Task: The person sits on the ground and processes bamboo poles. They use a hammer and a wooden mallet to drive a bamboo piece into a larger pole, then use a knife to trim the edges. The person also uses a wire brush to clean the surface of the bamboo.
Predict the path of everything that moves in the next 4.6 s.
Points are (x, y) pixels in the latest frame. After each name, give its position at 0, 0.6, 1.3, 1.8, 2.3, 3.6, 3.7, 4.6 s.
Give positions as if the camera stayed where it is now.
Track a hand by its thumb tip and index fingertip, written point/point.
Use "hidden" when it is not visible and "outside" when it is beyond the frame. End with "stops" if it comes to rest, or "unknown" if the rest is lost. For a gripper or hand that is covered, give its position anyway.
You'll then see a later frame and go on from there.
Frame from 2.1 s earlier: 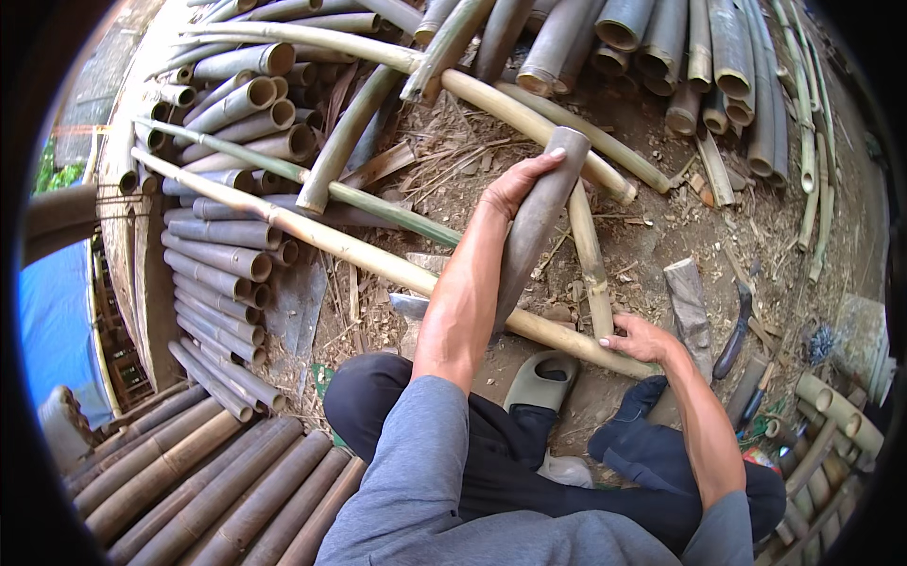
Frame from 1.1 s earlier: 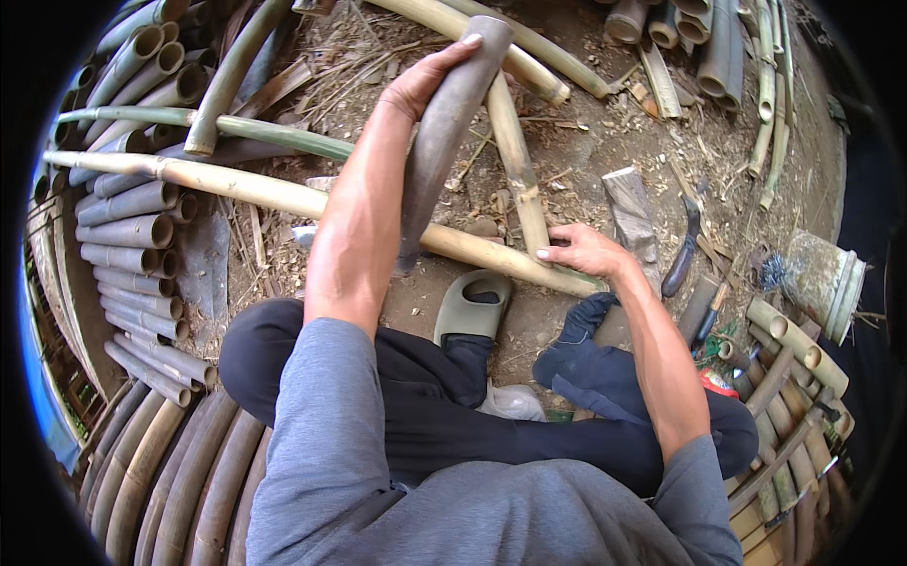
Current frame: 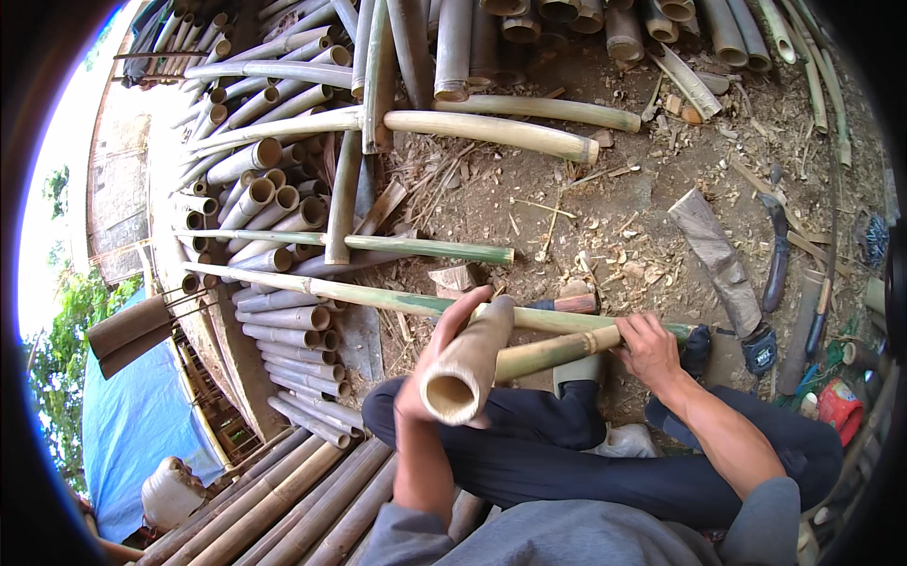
thick brown bamboo tube: (471, 361) (486, 378) (474, 381) (483, 384) (503, 384) (498, 222) stops
long yellow-green bamboo pole: (397, 300) (412, 300) (442, 308) (420, 303) (394, 302) (443, 294) stops
short pale bamboo piece: (556, 351) (573, 373) (558, 396) (574, 389) (591, 376) (638, 222) (646, 223) (668, 251)
grey-brown wooden block: (716, 263) (716, 263) (716, 263) (716, 263) (716, 263) (716, 263) (723, 269) (721, 234)
left hand: (494, 429)/(476, 293) (539, 389)/(451, 361) (522, 404)/(446, 370) (543, 401)/(446, 371) (551, 392)/(450, 371) (734, 233)/(714, 199) (723, 244)/(712, 209) (728, 267)/(717, 228)
right hand: (619, 350)/(619, 321) (631, 354)/(626, 321) (634, 358)/(631, 334) (637, 354)/(637, 333) (629, 363)/(617, 326) (738, 324)/(761, 268) (715, 309)/(743, 265) (762, 262)/(783, 244)

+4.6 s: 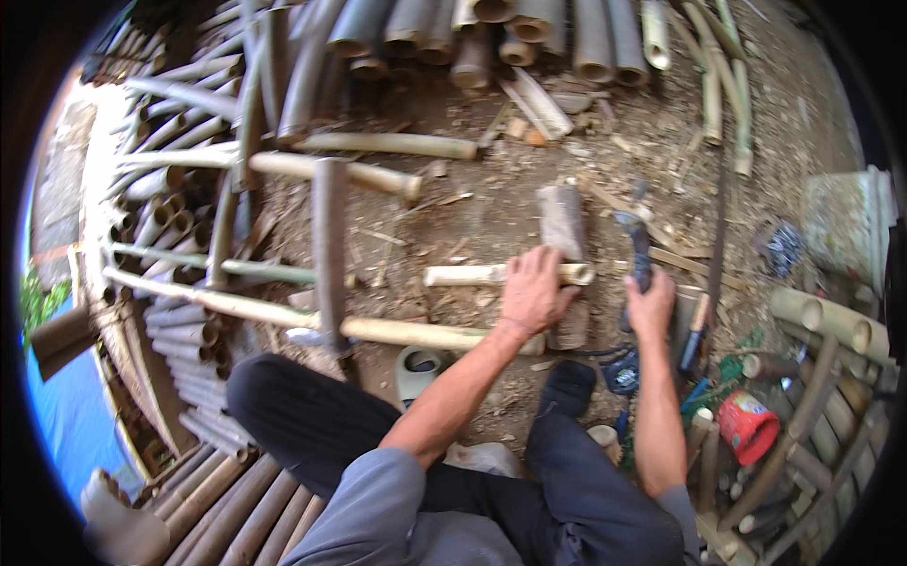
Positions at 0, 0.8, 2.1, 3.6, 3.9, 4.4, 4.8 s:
curved knife with dark handle: (639, 262) (636, 329) (597, 315) (596, 313) (595, 312) (587, 311) (663, 308)
left hand: (575, 289)/(559, 250) (574, 292)/(538, 265) (575, 311)/(546, 265) (574, 315)/(542, 271) (575, 313)/(543, 269) (573, 305)/(540, 272) (562, 289)/(541, 256)
right hand: (628, 282)/(656, 263) (633, 328)/(630, 318) (589, 324)/(589, 325) (587, 326)/(586, 326) (587, 326)/(586, 325) (586, 319)/(583, 318) (670, 292)/(660, 288)

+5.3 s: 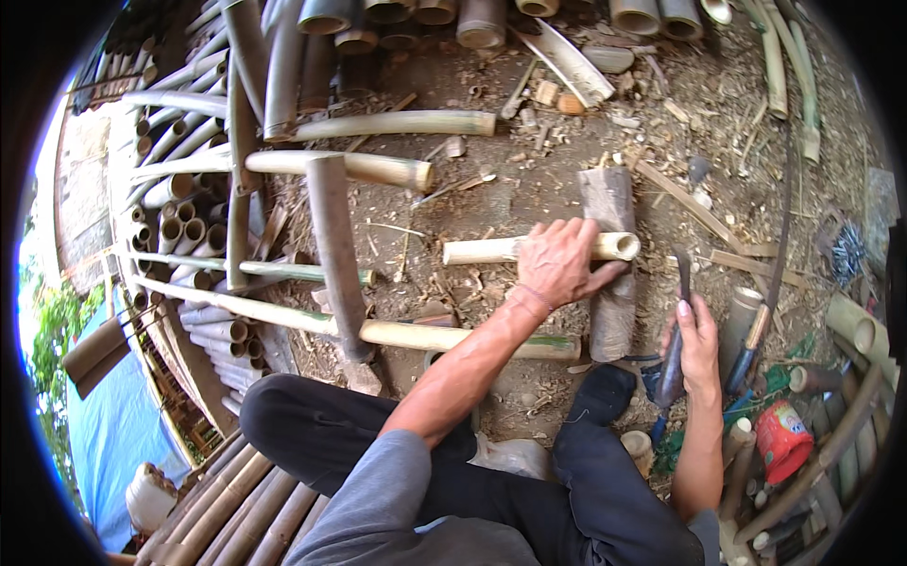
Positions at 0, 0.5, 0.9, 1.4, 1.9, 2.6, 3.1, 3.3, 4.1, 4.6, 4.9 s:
short pale bamboo piece: (536, 249) (540, 251) (545, 251) (545, 253) (546, 252) (543, 252) (546, 252) (545, 252) (542, 252) (530, 243) (463, 231)
curved knife with dark handle: (677, 325) (652, 281) (646, 285) (693, 266) (649, 288) (652, 272) (651, 287) (651, 288) (688, 251) (691, 237) (691, 237)
left hand: (619, 267)/(588, 238) (622, 284)/(587, 235) (620, 284)/(590, 235) (624, 274)/(583, 242) (623, 283)/(586, 240) (620, 274)/(580, 243) (622, 286)/(586, 240) (620, 287)/(586, 240) (616, 272)/(588, 239) (572, 100)/(541, 114) (345, 171)/(329, 166)
right hand: (683, 300)/(673, 301) (650, 289)/(652, 287) (641, 293)/(649, 290) (682, 254)/(680, 259) (646, 295)/(652, 292) (659, 270)/(665, 270) (648, 293)/(655, 294) (649, 294)/(655, 294) (680, 246)/(704, 231) (530, 317)/(537, 244) (469, 285)/(481, 255)

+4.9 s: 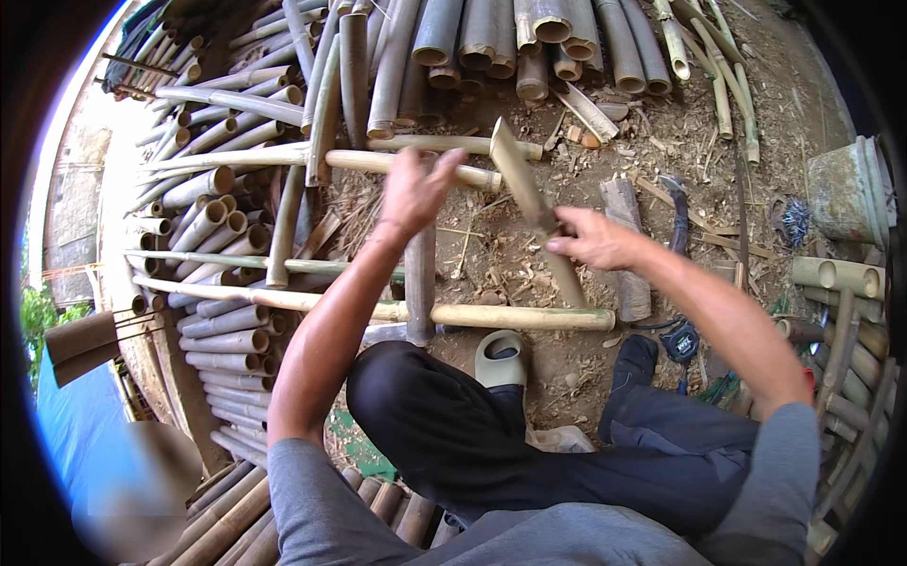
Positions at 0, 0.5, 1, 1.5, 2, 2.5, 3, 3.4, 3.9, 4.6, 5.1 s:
thick brown bamboo tube: (419, 276) (418, 242) (414, 240) (410, 252) (408, 257) (397, 272) (396, 219) (403, 149) stops
long yellow-green bamboo pole: (376, 310) (376, 310) (376, 310) (376, 310) (379, 313) (367, 316) (367, 283) (372, 216) stops
short pale bamboo piece: (539, 212) (501, 256) (489, 263) (482, 258) (485, 266) (479, 282) (571, 217) (593, 185) (580, 280) (604, 330) (524, 291)
left hand: (467, 155)/(432, 160) (415, 183)/(435, 191) (427, 206)/(431, 195) (433, 224)/(420, 191) (428, 235)/(418, 206) (421, 269)/(410, 227) (412, 170)/(375, 147) (639, 182)/(608, 171) (619, 287)/(610, 274) (637, 313)/(631, 318) (567, 262)/(553, 259)
right hand: (547, 247)/(546, 234) (502, 272)/(503, 256) (504, 288)/(502, 261) (503, 294)/(500, 261) (527, 326)/(523, 300) (523, 329)/(522, 305) (572, 296)/(580, 286) (618, 305)/(638, 267) (649, 296)/(677, 262) (667, 323)/(671, 320) (668, 273)/(707, 247)

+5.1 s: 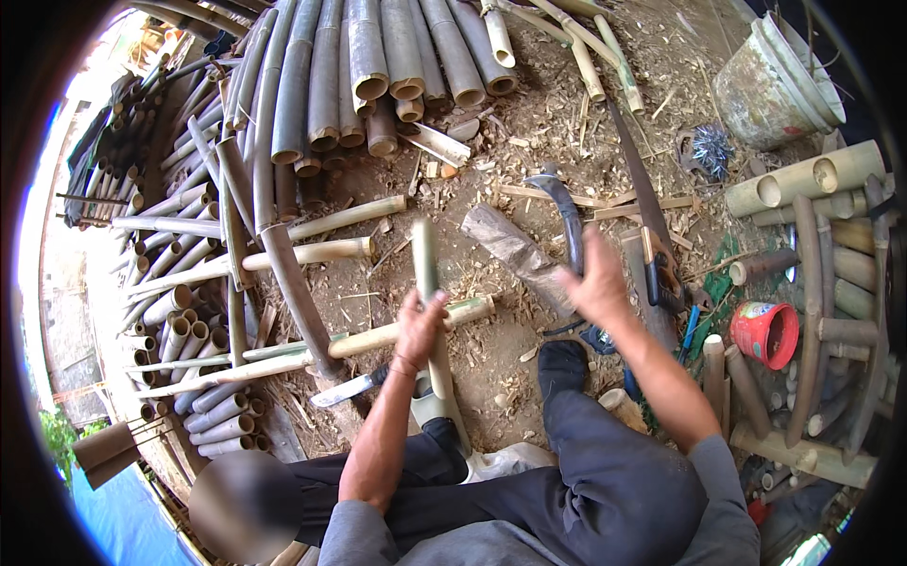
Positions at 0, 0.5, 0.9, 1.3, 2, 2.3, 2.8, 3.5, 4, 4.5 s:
short pale bamboo piece: (434, 328) (425, 306) (413, 308) (522, 327) (527, 297) (533, 305) stops
grey-brown wooden block: (522, 259) (540, 266) (530, 282) (511, 278) (526, 280) stops
hand saw: (648, 209) (648, 209) (648, 209) (648, 209) (648, 209) (661, 218) (652, 210) (675, 192) stops
blue-handled small saw: (690, 330) (690, 330) (690, 330) (690, 330) (690, 330) (690, 330) (690, 330) (696, 334) (699, 336) (706, 303)
straight machete with wooden handle: (354, 388) (354, 388) (354, 388) (354, 388) (354, 388) (354, 388) (365, 379) (372, 358) (382, 356) (382, 356)
left hand: (443, 295)/(439, 294) (409, 294)/(417, 287) (416, 287)/(419, 284) (534, 319)/(530, 314) (546, 313)/(540, 303) (528, 323)/(511, 311) (393, 369)/(393, 355) (406, 342)/(397, 324) (562, 380)/(572, 349) (548, 343)/(554, 313)
right hand: (565, 267)/(603, 224) (571, 308)/(580, 261) (576, 311)/(568, 264) (573, 291)/(566, 258) (660, 345)/(680, 321) (659, 283)/(671, 265) (676, 328)/(691, 318) (670, 275)/(695, 260) (686, 368)/(694, 365) (698, 337)/(707, 326)

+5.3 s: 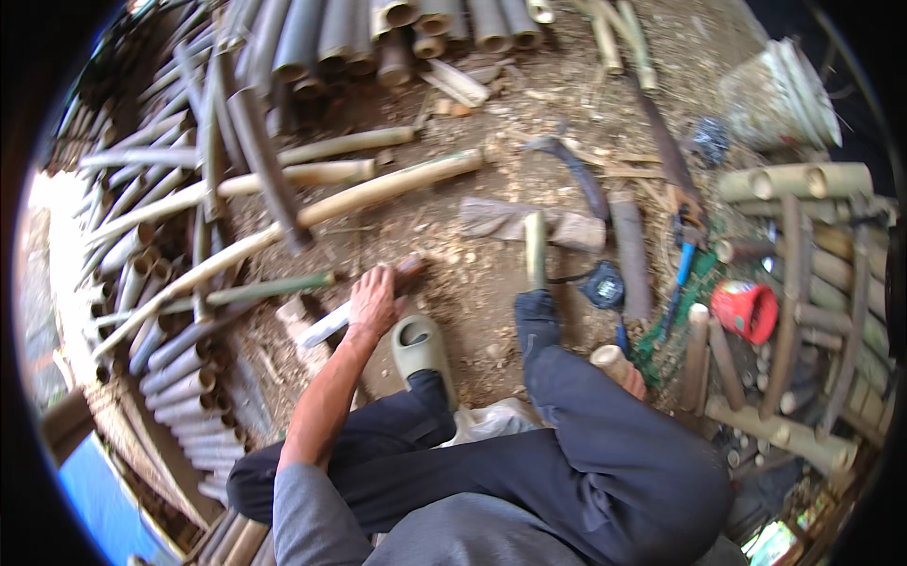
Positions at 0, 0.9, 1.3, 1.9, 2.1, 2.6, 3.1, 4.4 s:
wooden club mallet: (615, 368) (618, 374) (620, 376) (625, 381) (625, 381) (594, 362) (716, 270) (717, 231)
chisel with dark blue handle: (622, 337) (622, 337) (622, 337) (625, 337) (648, 361) (495, 174) (522, 158) (531, 158)
left hand: (392, 299)/(385, 272) (325, 404)/(316, 400) (288, 377)/(290, 375) (480, 284)/(485, 253) (609, 336)/(640, 315) (518, 160)/(512, 163) (545, 138)/(532, 166) (550, 139)/(539, 159)
right hand: (572, 365)/(592, 342) (553, 321)/(560, 282) (603, 409)/(619, 367) (610, 350)/(623, 348) (640, 357)/(632, 376) (599, 402)/(619, 368) (735, 339)/(697, 286) (733, 289)/(713, 230)

